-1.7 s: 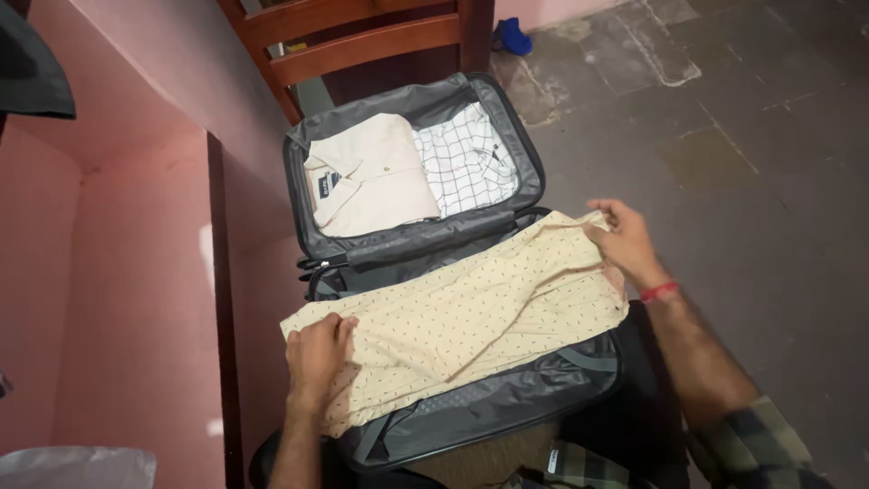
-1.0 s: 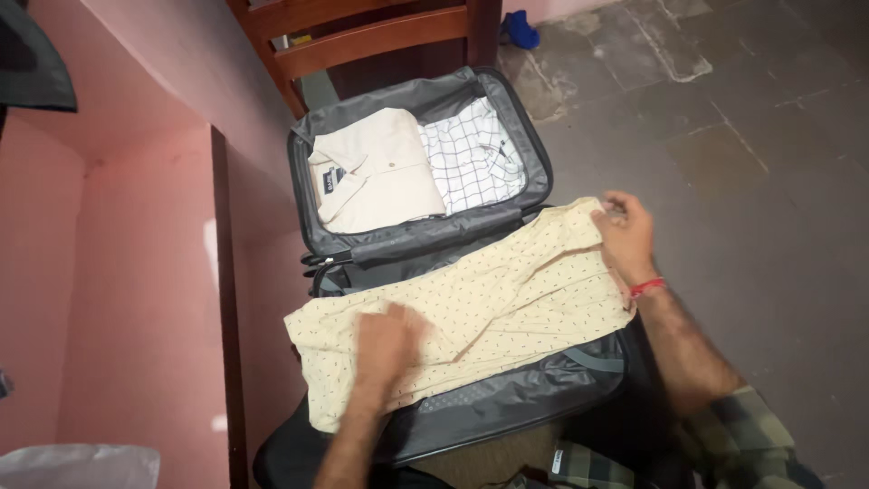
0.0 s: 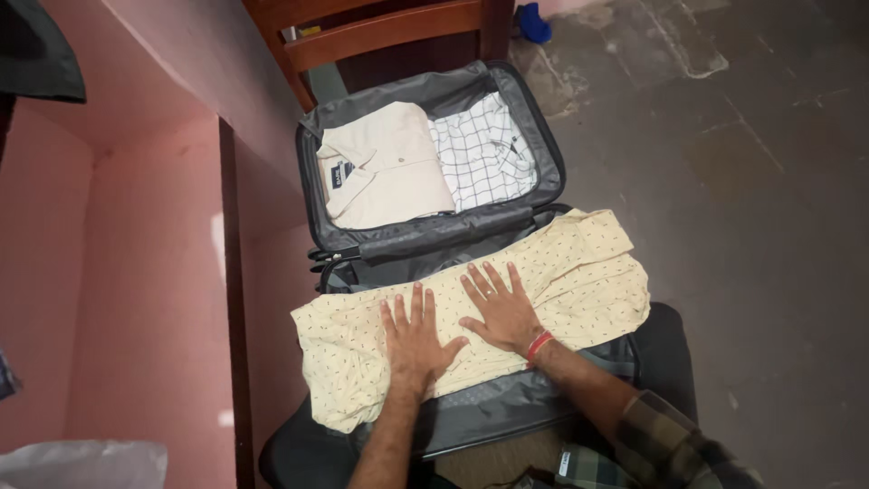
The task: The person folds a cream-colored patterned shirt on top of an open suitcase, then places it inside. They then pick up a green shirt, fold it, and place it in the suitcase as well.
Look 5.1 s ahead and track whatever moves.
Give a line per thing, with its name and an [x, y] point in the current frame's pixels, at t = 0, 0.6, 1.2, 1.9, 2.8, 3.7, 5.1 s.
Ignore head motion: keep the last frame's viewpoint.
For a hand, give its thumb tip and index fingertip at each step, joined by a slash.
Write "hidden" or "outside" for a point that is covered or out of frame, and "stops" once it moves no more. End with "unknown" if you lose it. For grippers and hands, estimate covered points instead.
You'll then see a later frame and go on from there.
cream patterned shirt: [471, 315] [470, 320] [471, 319] [469, 319] [440, 331] [427, 336] [438, 335]
left hand: [466, 340]/[424, 291] [473, 347]/[435, 300] [418, 335]/[363, 307] [498, 350]/[466, 308] [443, 302]/[476, 289] [456, 328]/[449, 311] [476, 272]/[456, 257]
right hand: [461, 322]/[464, 276] [462, 323]/[468, 278] [527, 277]/[543, 234] [611, 245]/[592, 251] [482, 319]/[490, 295] [525, 360]/[533, 318] [522, 365]/[531, 324]

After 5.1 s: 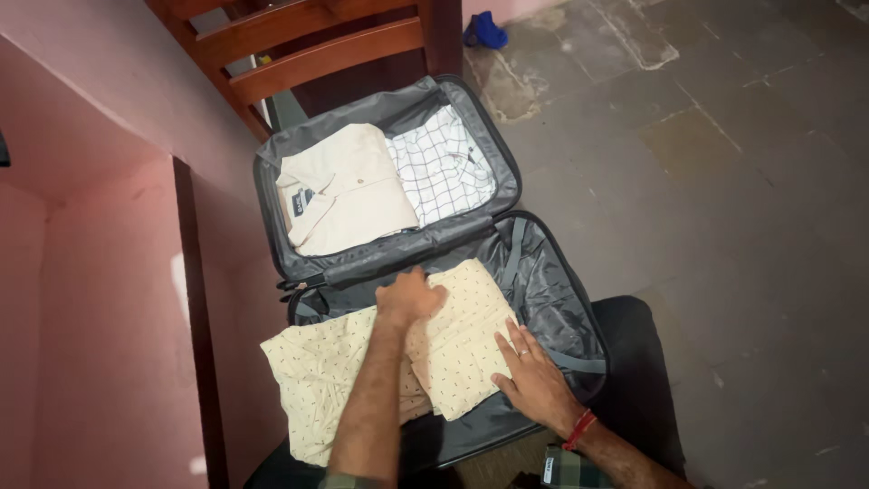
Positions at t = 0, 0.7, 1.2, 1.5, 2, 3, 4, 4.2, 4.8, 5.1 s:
cream patterned shirt: [407, 356] [400, 360] [398, 362] [396, 361] [383, 362] [326, 404] [458, 347] [462, 334] [447, 356] [447, 357]
left hand: [440, 288]/[421, 275] [504, 292]/[470, 256] [494, 309]/[460, 273] [462, 349]/[416, 313] [430, 343]/[402, 313] [289, 398]/[296, 390] [393, 342]/[380, 331] [406, 349]/[391, 345] [392, 367]/[373, 359] [392, 362]/[386, 362]
right hand: [493, 378]/[499, 335] [523, 354]/[527, 324] [514, 357]/[517, 326] [505, 340]/[514, 312] [467, 355]/[462, 331] [372, 434]/[370, 397] [498, 347]/[487, 333] [501, 335]/[498, 319] [485, 333]/[495, 319] [498, 326]/[506, 318]

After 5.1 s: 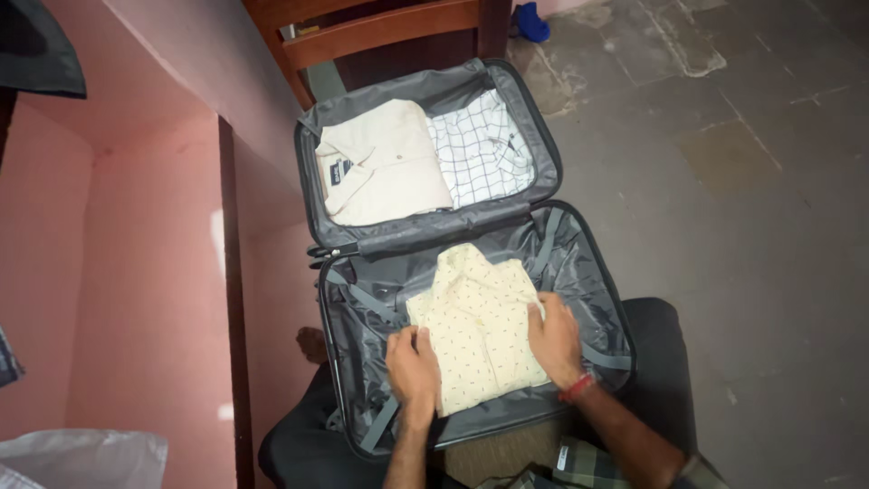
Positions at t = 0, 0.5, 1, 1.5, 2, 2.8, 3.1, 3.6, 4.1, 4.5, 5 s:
left hand: [423, 330]/[417, 330] [421, 333]/[413, 332] [449, 266]/[434, 277] [425, 298]/[432, 292] [445, 291]/[450, 298] [437, 297]/[430, 291] [422, 295]/[420, 287] [456, 279]/[447, 261] [441, 271]/[443, 266] [433, 286]/[423, 279] [427, 276]/[417, 269]
right hand: [529, 307]/[537, 300] [531, 307]/[538, 294] [461, 268]/[485, 257] [517, 286]/[506, 282] [516, 275]/[505, 275] [507, 295]/[505, 290] [519, 296]/[514, 279] [510, 289]/[512, 274] [503, 301]/[507, 282] [473, 313]/[473, 297] [472, 285]/[475, 280]

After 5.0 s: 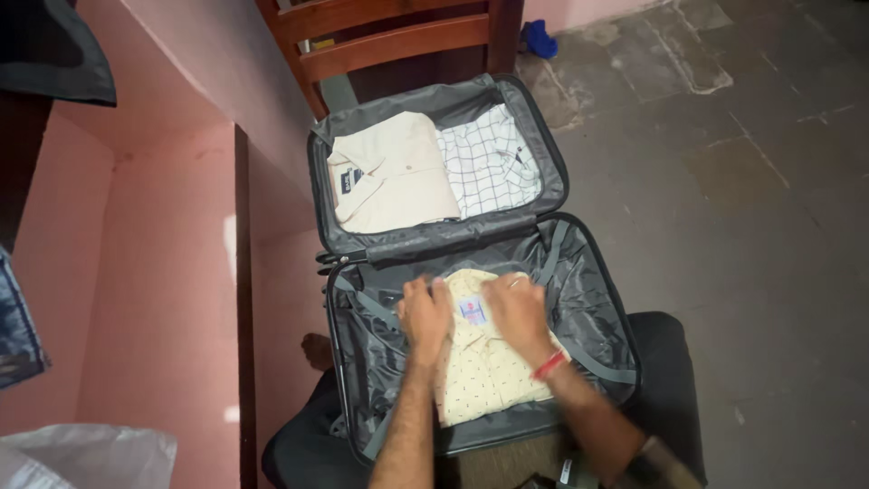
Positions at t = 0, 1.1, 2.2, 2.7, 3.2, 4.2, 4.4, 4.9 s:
cream patterned shirt: [489, 349] [494, 351] [486, 350] [488, 351] [485, 338] [478, 290] [475, 322] [468, 321]
left hand: [436, 286]/[426, 279] [424, 316]/[418, 311] [423, 336]/[420, 350] [434, 335]/[436, 344] [426, 323]/[419, 324] [414, 282]/[410, 281] [418, 312]/[412, 310] [427, 347]/[416, 343]
right hand: [481, 296]/[484, 291] [519, 294]/[522, 287] [523, 317]/[542, 302] [520, 316]/[533, 312] [529, 345]/[515, 311] [533, 276]/[530, 265] [530, 298]/[523, 287] [519, 322]/[527, 311]

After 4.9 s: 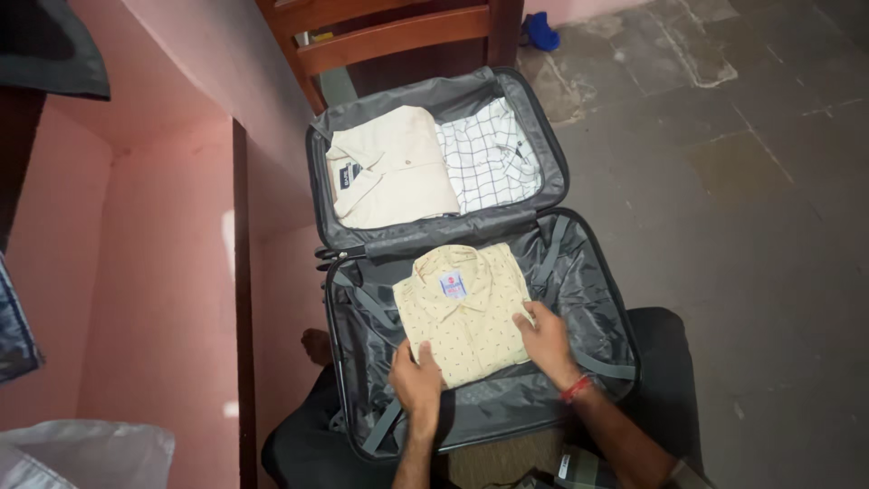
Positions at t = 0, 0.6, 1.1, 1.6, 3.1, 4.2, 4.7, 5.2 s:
cream patterned shirt: [466, 315] [471, 318] [473, 320] [474, 322] [474, 280] [499, 148] [485, 159] [487, 158]
left hand: [424, 342]/[414, 337] [424, 343]/[425, 347] [423, 338]/[431, 347] [426, 338]/[409, 335] [417, 258]/[426, 256] [485, 158]/[474, 125] [516, 192]/[515, 163] [520, 189]/[516, 144]
right hand: [517, 316]/[525, 305] [530, 312]/[537, 304] [537, 312]/[531, 301] [521, 310]/[522, 308] [536, 277]/[520, 261] [525, 190]/[530, 189] [533, 177]/[527, 174] [548, 151]/[547, 145]

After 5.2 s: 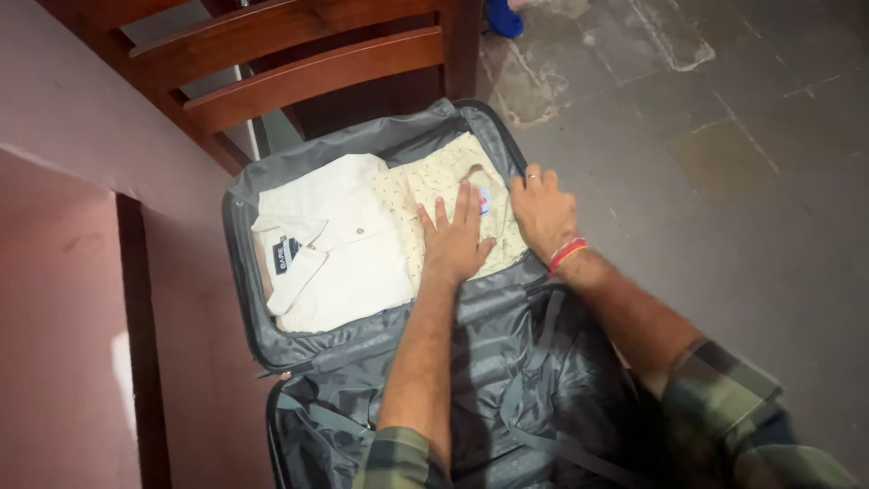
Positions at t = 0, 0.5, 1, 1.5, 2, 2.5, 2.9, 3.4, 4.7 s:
cream patterned shirt: [448, 212] [450, 218] [440, 218] [442, 221] [443, 220] [438, 198] [466, 232] stops
left hand: [493, 244]/[481, 190] [493, 250]/[503, 189] [442, 215]/[407, 178] [450, 231]/[415, 185] [444, 276]/[408, 216] [395, 280]/[347, 238] [252, 335]/[217, 324] unknown
right hand: [523, 202]/[522, 194] [510, 204]/[511, 197] [443, 240]/[441, 189] [449, 243]/[453, 190] [436, 256]/[433, 201] [417, 252]/[422, 203] [320, 270]/[325, 200] unknown

